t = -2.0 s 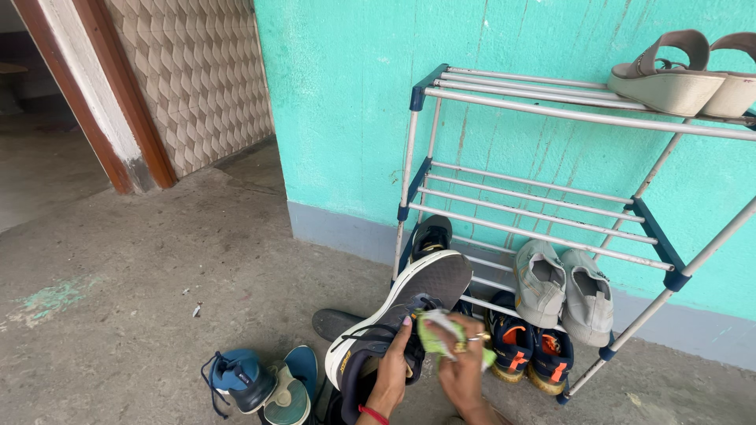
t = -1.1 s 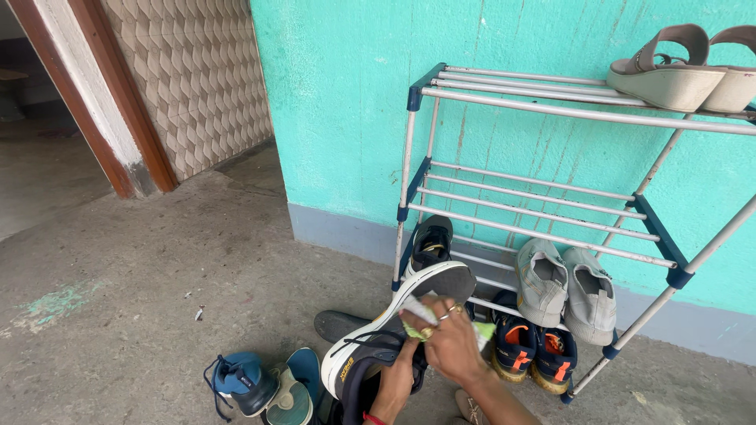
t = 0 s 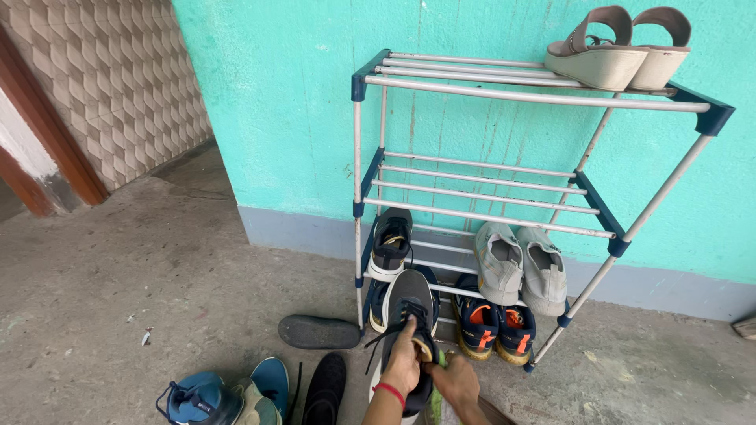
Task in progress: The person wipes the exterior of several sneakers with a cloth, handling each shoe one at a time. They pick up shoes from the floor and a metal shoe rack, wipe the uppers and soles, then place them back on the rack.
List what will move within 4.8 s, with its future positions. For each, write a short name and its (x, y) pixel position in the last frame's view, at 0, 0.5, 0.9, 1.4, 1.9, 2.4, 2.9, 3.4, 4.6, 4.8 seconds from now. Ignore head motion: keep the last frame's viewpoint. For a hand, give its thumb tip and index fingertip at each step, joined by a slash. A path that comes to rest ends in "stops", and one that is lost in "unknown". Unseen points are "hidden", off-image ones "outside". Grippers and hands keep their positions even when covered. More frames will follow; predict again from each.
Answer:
dark grey sneaker with white sole: (409, 336) (451, 295) (444, 278) (432, 263) (427, 256) (425, 251) (425, 243) stops
green and white cloth: (438, 380) (487, 363) (478, 332) (462, 305) (453, 299) (451, 296) (452, 285) (427, 355) (360, 408) (347, 411)
left hand: (412, 314)/(426, 323) (406, 296)/(394, 279) (403, 287)/(389, 253) (393, 279)/(394, 259) (396, 285)/(396, 259) (394, 273)/(396, 256) (395, 285)/(386, 249) (383, 393)/(371, 359) (316, 396)/(309, 356) (288, 385)/(274, 356)
right hand: (427, 363)/(445, 360) (469, 307)/(486, 309) (461, 287)/(476, 286) (446, 269)/(463, 268) (441, 260)/(455, 259) (436, 261)/(451, 263) (433, 258)/(459, 255) (413, 350)/(430, 327) (361, 407)/(359, 389) (352, 408)/(343, 393)

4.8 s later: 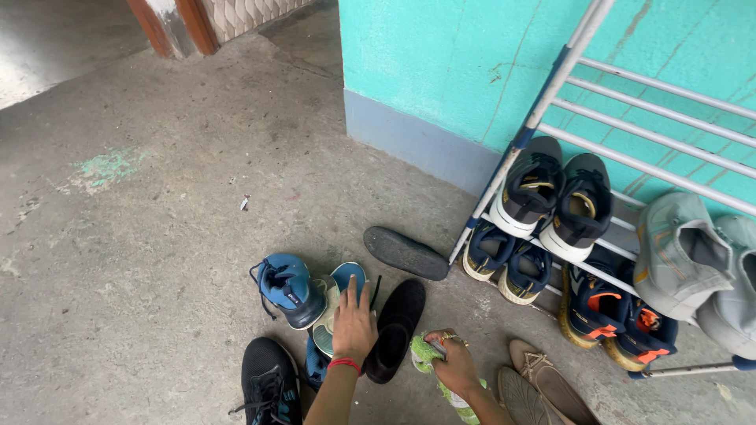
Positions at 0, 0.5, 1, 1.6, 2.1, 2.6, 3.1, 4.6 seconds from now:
green and white cloth: (430, 359) (385, 350) (399, 334) (480, 324) (544, 348) (591, 352) (608, 368) (551, 301)
blue sneaker with navy laces: (291, 289) (282, 281) (281, 272) (455, 276) (528, 312) (532, 285) (567, 295) (479, 298)
left hand: (374, 314)/(365, 280) (323, 291)/(285, 272) (316, 290)/(299, 287) (433, 330)/(438, 322) (510, 378)/(515, 348) (504, 309)/(511, 302) (541, 291)/(564, 281) (501, 313)/(503, 301)
right hand: (435, 358)/(428, 339) (393, 352)/(385, 332) (404, 335)/(400, 313) (506, 305)/(515, 285) (535, 338)/(566, 307) (576, 356)/(617, 326) (595, 359)/(618, 323) (571, 325)/(557, 291)

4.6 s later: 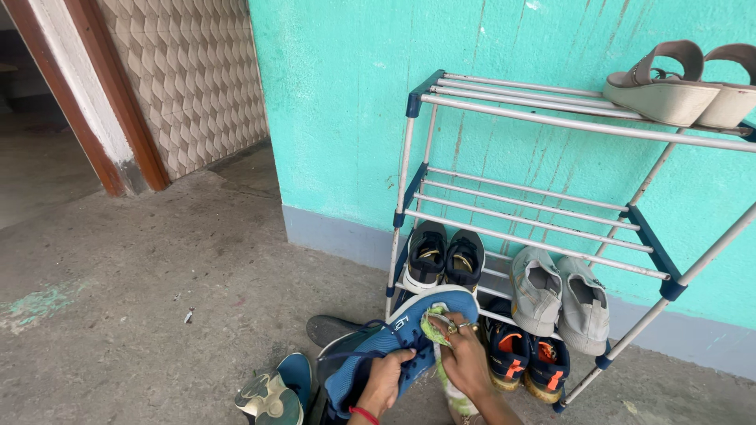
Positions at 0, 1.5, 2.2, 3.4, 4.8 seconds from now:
green and white cloth: (438, 331) (427, 362) (435, 321) (477, 291) (412, 309)
blue sneaker with navy laces: (396, 344) (402, 334) (404, 340) (411, 326) (383, 311)
left hand: (412, 351)/(414, 343) (378, 323)/(400, 324) (398, 328)/(411, 329) (416, 348)/(413, 331) (363, 310)/(382, 300)
right hand: (456, 346)/(440, 321) (436, 373)/(408, 358) (447, 341)/(428, 310) (481, 307)/(470, 275) (420, 337)/(407, 293)

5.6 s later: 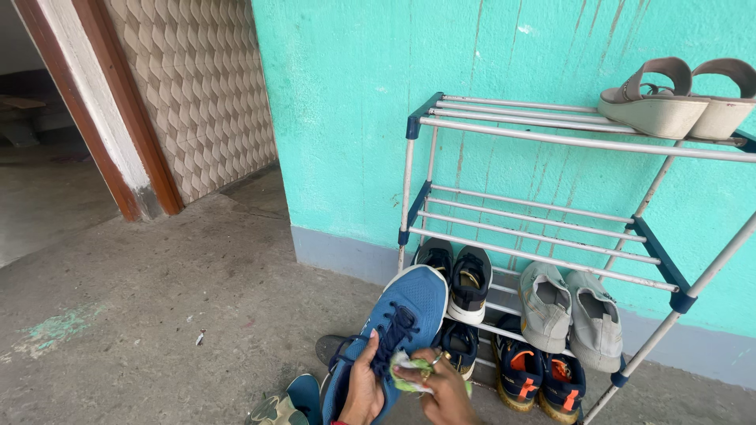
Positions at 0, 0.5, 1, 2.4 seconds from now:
green and white cloth: (412, 373) (426, 329) (443, 341) (415, 358)
blue sneaker with navy laces: (392, 334) (394, 344) (384, 357) hidden
left hand: (372, 333)/(394, 330) (405, 342)/(412, 338) (405, 364)/(407, 363) unknown
right hand: (428, 384)/(395, 364) (447, 356)/(424, 322) (454, 361)/(430, 328) (430, 368)/(401, 340)

